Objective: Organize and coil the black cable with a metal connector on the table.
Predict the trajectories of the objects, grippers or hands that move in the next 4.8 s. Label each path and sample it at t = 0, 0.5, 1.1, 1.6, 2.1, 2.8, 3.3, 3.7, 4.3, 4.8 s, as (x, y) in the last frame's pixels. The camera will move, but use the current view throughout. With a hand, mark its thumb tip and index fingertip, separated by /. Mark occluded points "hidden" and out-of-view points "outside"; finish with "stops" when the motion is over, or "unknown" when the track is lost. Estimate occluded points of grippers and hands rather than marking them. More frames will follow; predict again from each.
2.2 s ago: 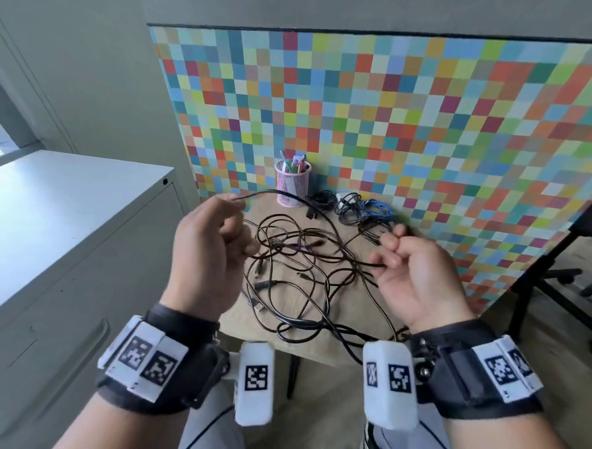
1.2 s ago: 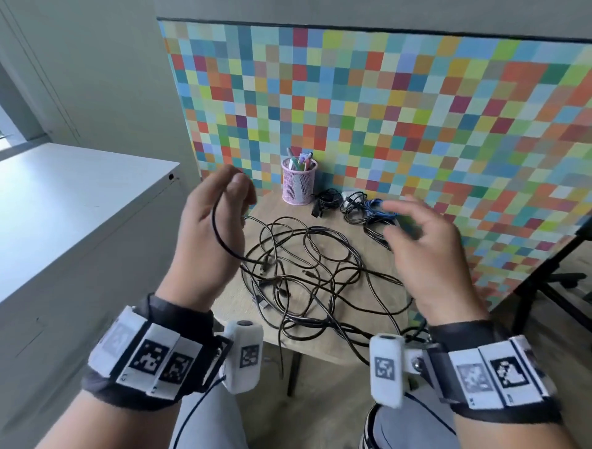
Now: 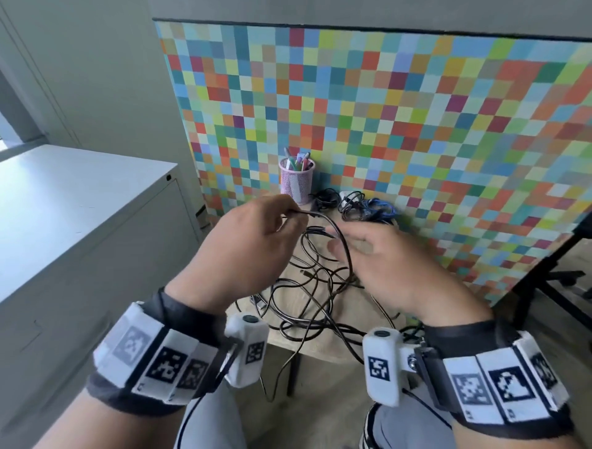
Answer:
black cable with metal USB connector: (324, 245) (318, 254) (317, 236) (315, 239) (320, 237) (319, 277) (270, 243) (304, 271) (275, 250) (314, 269)
left hand: (304, 212)/(304, 226) (297, 219)/(317, 181) (268, 236)/(260, 265) (291, 229)/(254, 260) (268, 212)/(295, 226) (315, 276)/(326, 297) (247, 193)/(259, 218) (298, 258)/(292, 290) (270, 207)/(279, 234) (310, 252)/(292, 303)
right hand: (333, 241)/(323, 223) (330, 224)/(325, 244) (404, 216)/(417, 221) (350, 224)/(334, 219) (374, 238)/(356, 237) (323, 284)/(319, 288) (296, 261)/(283, 258) (298, 273)/(303, 274) (277, 284)/(269, 275) (319, 264)/(323, 268)

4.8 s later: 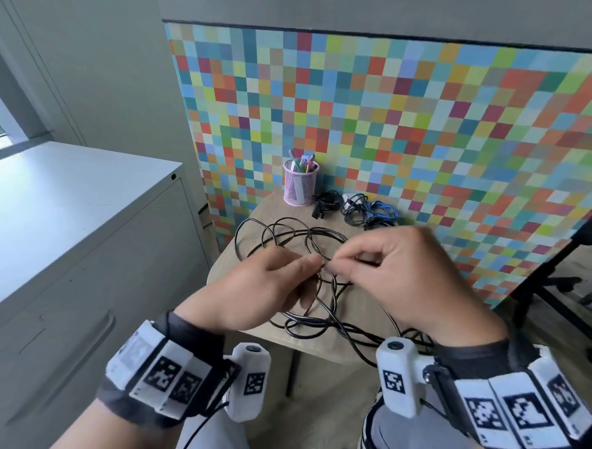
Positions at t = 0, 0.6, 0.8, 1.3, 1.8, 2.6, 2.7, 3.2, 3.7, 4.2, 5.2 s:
black cable with metal USB connector: (322, 268) (309, 245) (322, 268) (294, 244) (329, 266) (321, 270) (329, 264) (305, 235) (303, 242) (311, 237) (326, 243)
left hand: (319, 251)/(300, 301) (313, 230)/(313, 250) (318, 250)/(304, 292) (287, 213)/(301, 228) (327, 251)/(312, 293) (322, 244)/(307, 272) (332, 247)/(308, 291) (291, 207)/(310, 231) (283, 214)/(287, 247) (290, 211)/(314, 231) (313, 222)/(303, 246)
right hand: (328, 263)/(331, 267) (295, 283)/(301, 287) (316, 271)/(327, 279) (308, 268)/(303, 276) (337, 258)/(334, 259) (316, 274)/(311, 272) (338, 256)/(334, 256) (340, 241)/(315, 224) (321, 237)/(309, 239) (318, 243)/(322, 233) (327, 236)/(355, 213)

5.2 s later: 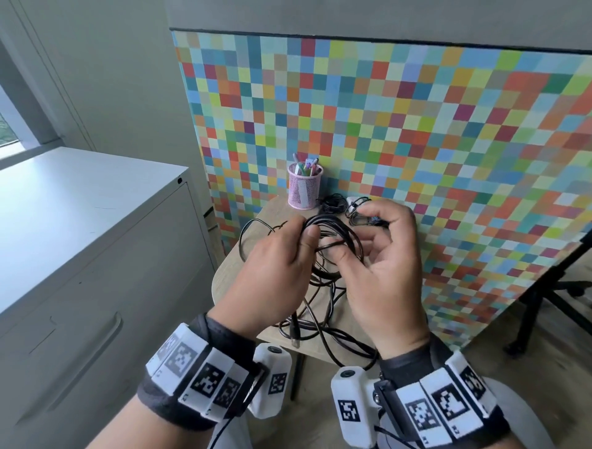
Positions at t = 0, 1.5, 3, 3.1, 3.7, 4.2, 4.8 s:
black cable with metal USB connector: (329, 246) (300, 227) (324, 238) (321, 240) (316, 238) (302, 228) (321, 232)
left hand: (317, 226)/(307, 249) (280, 206)/(277, 234) (312, 232)/(305, 251) (308, 232)/(298, 251) (305, 232)/(292, 249) (282, 219)/(284, 238) (314, 235)/(317, 247)
right hand: (330, 239)/(358, 216) (365, 236)/(386, 275) (329, 252)/(327, 244) (327, 255)/(331, 233) (330, 245)/(346, 231) (343, 258)/(343, 252) (348, 245)/(336, 243)

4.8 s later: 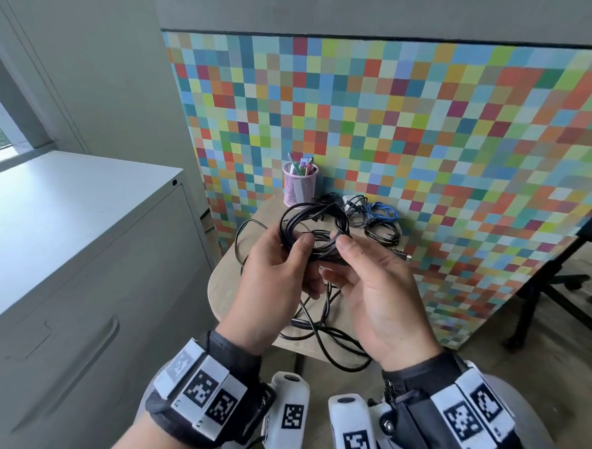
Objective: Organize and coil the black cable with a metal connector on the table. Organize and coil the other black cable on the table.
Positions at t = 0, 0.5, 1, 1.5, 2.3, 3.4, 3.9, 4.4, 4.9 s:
black cable with metal USB connector: (314, 231) (320, 234) (326, 249) (316, 255) (338, 188) (337, 200) stops
long black cable: (314, 305) (314, 305) (314, 305) (314, 305) (314, 305) (314, 305) (308, 287) (311, 287) (314, 288)
left hand: (308, 234)/(310, 247) (305, 228)/(304, 246) (312, 242)/(320, 256) (313, 253)/(307, 268) (256, 299)/(255, 282) (256, 297)/(255, 281) (255, 295)/(255, 279) (261, 292)/(257, 273) (335, 293)/(338, 289)
right hand: (341, 244)/(329, 242) (337, 245)/(338, 220) (334, 245)/(327, 218) (338, 256)/(347, 243) (354, 187)/(344, 184) (311, 294)/(321, 272) (360, 265)/(349, 265) (361, 269)/(360, 277) (363, 281)/(361, 283)

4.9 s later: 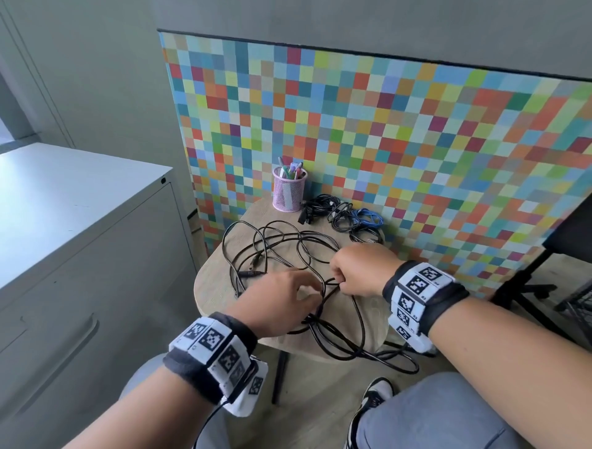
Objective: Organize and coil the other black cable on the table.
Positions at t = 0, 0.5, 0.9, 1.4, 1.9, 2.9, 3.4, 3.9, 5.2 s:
long black cable: (301, 282) (312, 256) (312, 259) (313, 263) (314, 261) (319, 248) (333, 225) (330, 253) (324, 232)
left hand: (320, 292)/(322, 289) (320, 272)/(312, 265) (304, 239)/(312, 251) (290, 249)/(291, 256) (289, 243)/(292, 247) (272, 255)/(276, 254) (278, 250)/(280, 242) (295, 247)/(294, 255) (336, 143)/(349, 157)
right hand: (347, 282)/(345, 284) (355, 218)/(348, 213) (353, 207)/(344, 206) (403, 186)/(401, 185) (367, 239)/(362, 245) (440, 140)/(423, 131) (466, 51)/(450, 39) (389, 115)/(357, 134) (352, 249)/(347, 236)

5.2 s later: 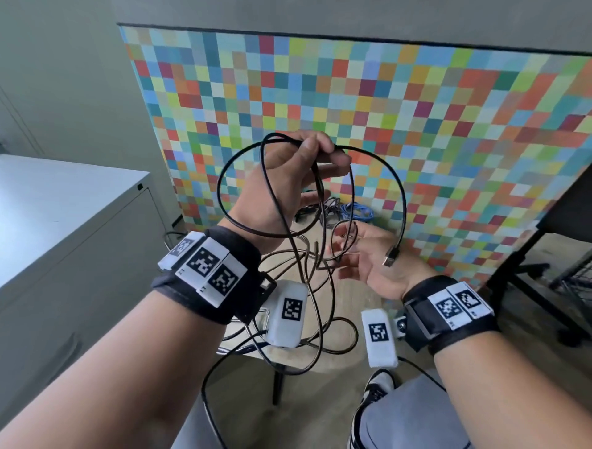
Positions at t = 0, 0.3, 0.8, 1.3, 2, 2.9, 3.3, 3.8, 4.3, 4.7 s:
long black cable: (305, 236) (301, 242) (284, 230) (281, 243) (296, 268) (305, 275) (302, 274) (314, 259) (310, 264) (312, 266)
left hand: (311, 139)/(326, 153) (286, 143)/(303, 155) (235, 110)/(256, 111) (222, 120)/(241, 128) (285, 174)/(295, 180) (265, 223)/(266, 221) (254, 200)/(259, 197) (255, 163)/(251, 186) (243, 161)/(246, 184) (201, 167)/(196, 187)
right hand: (339, 249)/(333, 235) (365, 225)/(361, 213) (346, 238)/(334, 213) (350, 240)/(342, 213) (336, 226)/(326, 221) (367, 206)/(358, 174) (378, 212)/(376, 175) (365, 180)/(356, 182) (380, 201)/(362, 186) (389, 222)/(369, 216)

